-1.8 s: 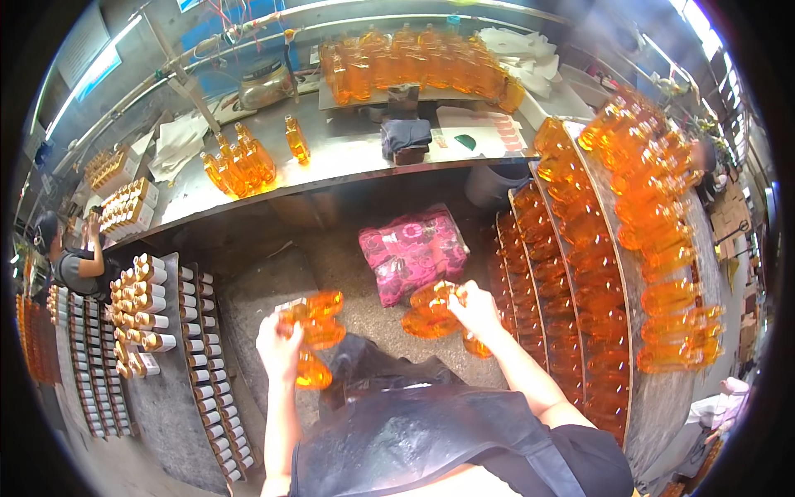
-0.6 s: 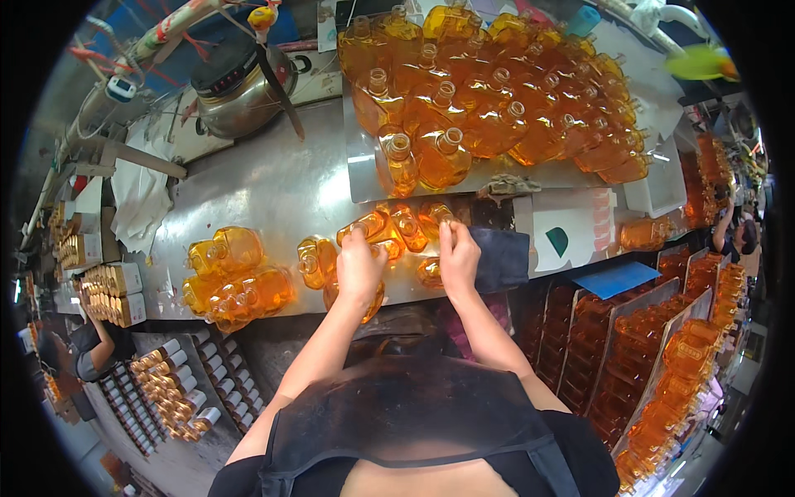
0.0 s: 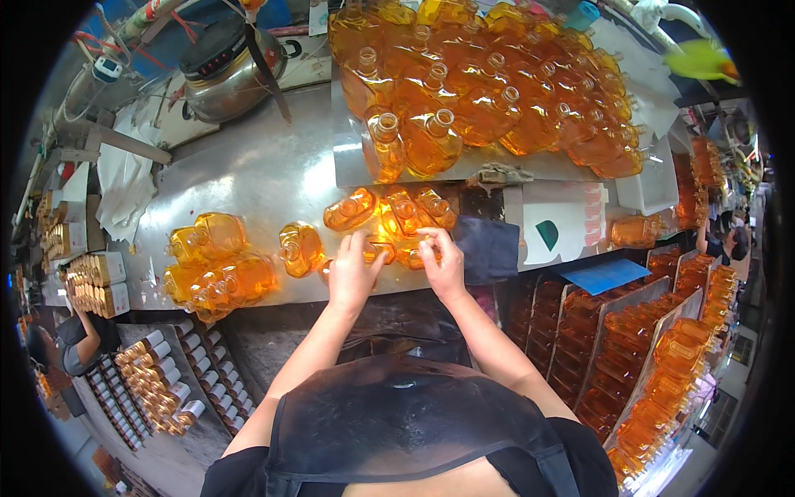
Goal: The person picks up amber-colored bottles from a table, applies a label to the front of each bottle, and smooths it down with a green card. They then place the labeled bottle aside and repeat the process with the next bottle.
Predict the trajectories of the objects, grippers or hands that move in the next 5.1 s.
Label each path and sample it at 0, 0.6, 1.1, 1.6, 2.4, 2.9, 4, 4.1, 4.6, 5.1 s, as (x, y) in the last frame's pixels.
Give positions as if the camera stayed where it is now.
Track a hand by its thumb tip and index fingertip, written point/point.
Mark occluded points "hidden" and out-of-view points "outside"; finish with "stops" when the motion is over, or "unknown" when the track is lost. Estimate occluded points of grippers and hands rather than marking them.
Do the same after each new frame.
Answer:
amber glass bottle: (301, 248) (301, 248) (267, 233) (231, 228) (262, 253) (262, 253) hidden hidden hidden hidden
amber glass bottle: (338, 273) (338, 273) (338, 273) (338, 273) (335, 300) (381, 337) (477, 236) (475, 243) (469, 244) (493, 238)
amber glass bottle: (414, 253) (414, 253) (414, 253) (414, 253) (414, 253) (412, 268) (385, 277) stops
green card: (547, 234) (547, 234) (547, 234) (547, 234) (547, 234) (547, 234) (541, 225) (558, 217) (586, 194) (587, 208)
left hand: (380, 252)/(366, 232) (296, 281)/(271, 276) (246, 226)/(231, 222) (208, 216)/(191, 212) (342, 308)/(312, 294) (385, 352)/(349, 326) (462, 236)/(444, 216) (457, 241)/(434, 224) (450, 240)/(422, 219) (484, 249)/(495, 224)
right hand: (424, 242)/(423, 232) (480, 237)/(472, 232) (551, 267)/(537, 260) (544, 253)/(535, 254) (458, 263)/(463, 233) (423, 264)/(432, 244) (540, 235)/(549, 215) (555, 218)/(557, 208) (576, 174)/(584, 156) (595, 188)/(599, 187)

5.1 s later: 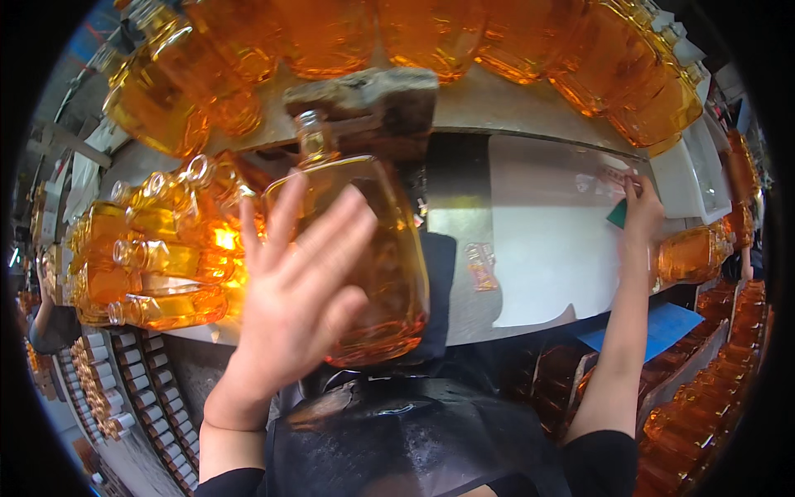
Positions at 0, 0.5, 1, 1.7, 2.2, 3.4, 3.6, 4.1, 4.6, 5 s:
amber glass bottle: (354, 255) (376, 234) (378, 248) (375, 226) (364, 225) (361, 225) (368, 228) (368, 227) (374, 232) (363, 231)
green card: (617, 215) (516, 351) (480, 291) (438, 324) (442, 319) (478, 323) (450, 327) (557, 190) (360, 164) (395, 235)
pink label with gold characters: (617, 178) (423, 313) (380, 246) (373, 219) (369, 224) (370, 221) (375, 223) (382, 220) (375, 233) (373, 225)
left hand: (349, 282)/(364, 220) (359, 334)/(299, 232) (359, 340)/(310, 249) (344, 269)/(338, 165) (365, 267)/(334, 159) (358, 274)/(322, 165) (355, 272)/(336, 171) (349, 273)/(342, 170) (371, 287)/(281, 147) (306, 270)/(275, 164)
right hand: (627, 179)/(632, 178) (426, 276)/(454, 254) (453, 192)/(460, 174) (382, 288)/(372, 168) (386, 277)/(362, 167) (410, 288)/(410, 157) (398, 283)/(374, 192) (583, 86)/(504, 91) (382, 167)/(360, 116) (425, 278)/(406, 261)

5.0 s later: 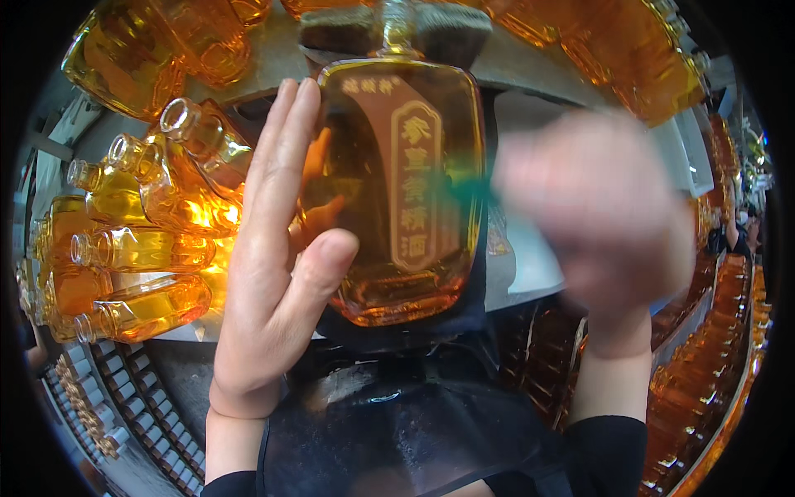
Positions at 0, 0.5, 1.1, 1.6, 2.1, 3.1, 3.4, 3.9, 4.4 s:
amber glass bottle: (394, 189) (395, 187) (392, 190) (392, 190) (392, 190) (392, 190) (386, 172) (155, 475) (88, 305)
green card: (466, 189) (441, 330) (390, 383) outside (417, 425) (433, 142) (457, 200) (640, 210) (571, 240)
pink label with gold characters: (415, 180) (417, 180) (417, 180) (417, 180) (417, 180) (404, 198) (408, 159) hidden hidden
left hand: (357, 236)/(290, 99) (353, 221)/(308, 100) (256, 225)/(265, 123) (228, 251)/(219, 140) (302, 213)/(303, 119) (274, 85)/(309, 6) outside unknown
right hand: (500, 242)/(477, 221) (486, 299)/(463, 291) (444, 383)/(422, 381) outside (459, 393)/(453, 389) (446, 208)/(453, 185) (449, 333)/(443, 347) (653, 224)/(658, 190) (587, 234)/(588, 189)

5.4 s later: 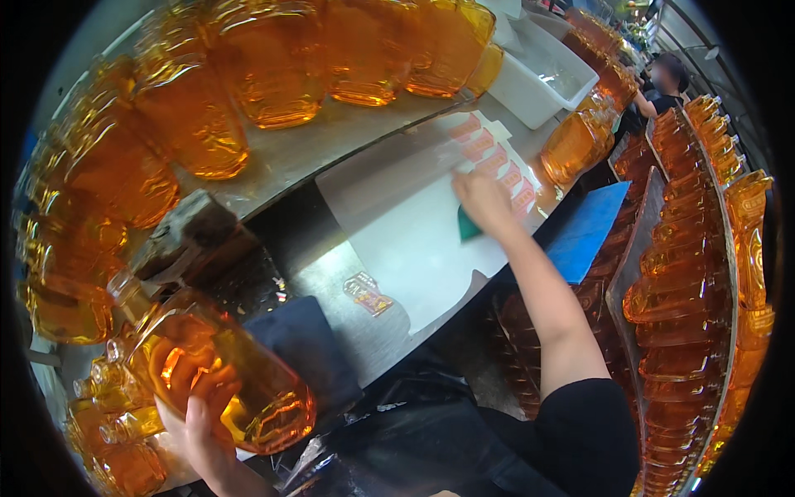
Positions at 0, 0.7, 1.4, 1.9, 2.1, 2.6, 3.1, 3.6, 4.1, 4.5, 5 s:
amber glass bottle: (224, 373) (242, 347) (235, 347) (241, 338) (228, 350) (231, 344) (234, 344) (236, 344) (238, 342) (230, 347) (208, 368)
green card: (467, 225) (459, 286) (440, 316) (404, 368) (376, 371) (310, 375) (318, 376) (291, 385) (295, 204) (193, 333) (200, 358)
pink label with gold characters: hidden hidden (439, 273) (278, 296) (208, 359) (218, 339) (220, 346) (215, 351) (219, 346) (194, 370) (199, 371)
left hand: (188, 392)/(160, 347) (222, 367)/(179, 305) (300, 420)/(225, 358) (299, 395)/(183, 357) (292, 421)/(180, 351) (248, 368)/(178, 301) (261, 375)/(188, 303) (260, 377)/(192, 307) (263, 379)/(191, 307) (259, 394)/(157, 328) (220, 441)/(149, 343)
right hand: (453, 185)/(457, 179) (431, 235)/(431, 209) (459, 308)/(447, 277) (363, 318)/(331, 305) (273, 358)/(235, 357) (284, 360)/(201, 308) (289, 363)/(199, 316) (275, 374)/(178, 313) (267, 184)/(259, 139) (225, 339)/(196, 339) (263, 370)/(254, 367)

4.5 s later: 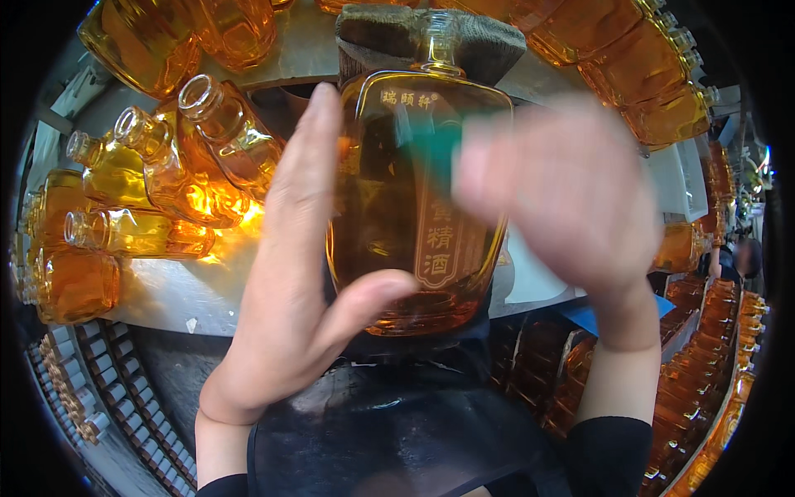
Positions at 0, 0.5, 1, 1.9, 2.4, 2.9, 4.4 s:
amber glass bottle: (420, 201) (424, 209) (412, 205) (416, 255) (431, 163) (436, 127) (58, 220)
green card: (435, 147) (415, 188) (395, 230) hidden hidden hidden (569, 242)
pink label with gold characters: (440, 199) (451, 207) (442, 174) hidden hidden (455, 116) hidden
left hand: (422, 284)/(326, 103) (420, 349)/(315, 108) (280, 296)/(271, 142) (364, 256)/(326, 135) unknown
right hand: (466, 188)/(468, 159) (483, 259)/(496, 251) (427, 267)/(420, 265) unknown

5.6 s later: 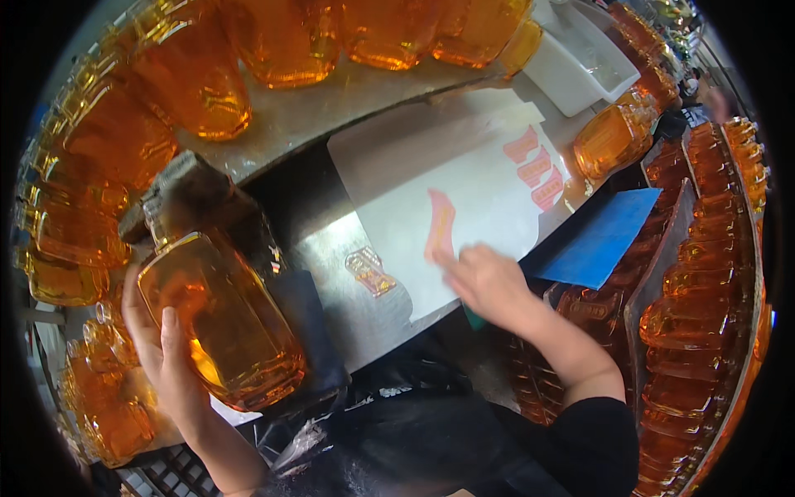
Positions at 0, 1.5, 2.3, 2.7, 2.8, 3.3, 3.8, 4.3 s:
amber glass bottle: (221, 319) (236, 301) (236, 300) (237, 295) (236, 297) (221, 301) (225, 306) (236, 297)
green card: (475, 317) (277, 357) (287, 356) (306, 188) (271, 117) (244, 383) (158, 250) (298, 238)
pink label with gold characters: (440, 227) (212, 300) (217, 301) (214, 302) (213, 304) (217, 303) (203, 314) (215, 303)
left hand: (163, 310)/(132, 270) (231, 335)/(167, 259) (244, 349)/(177, 265) (246, 345)/(164, 257) (247, 344)/(157, 257) (159, 387)/(149, 287) (165, 390)/(165, 296) (239, 357)/(161, 271)
right hand: (451, 268)/(441, 243) (252, 341)/(188, 256) (260, 346)/(204, 258) (218, 134)/(236, 111) (223, 92)/(242, 77) (265, 385)/(238, 394) (185, 256)/(160, 235) (274, 205)/(270, 200)

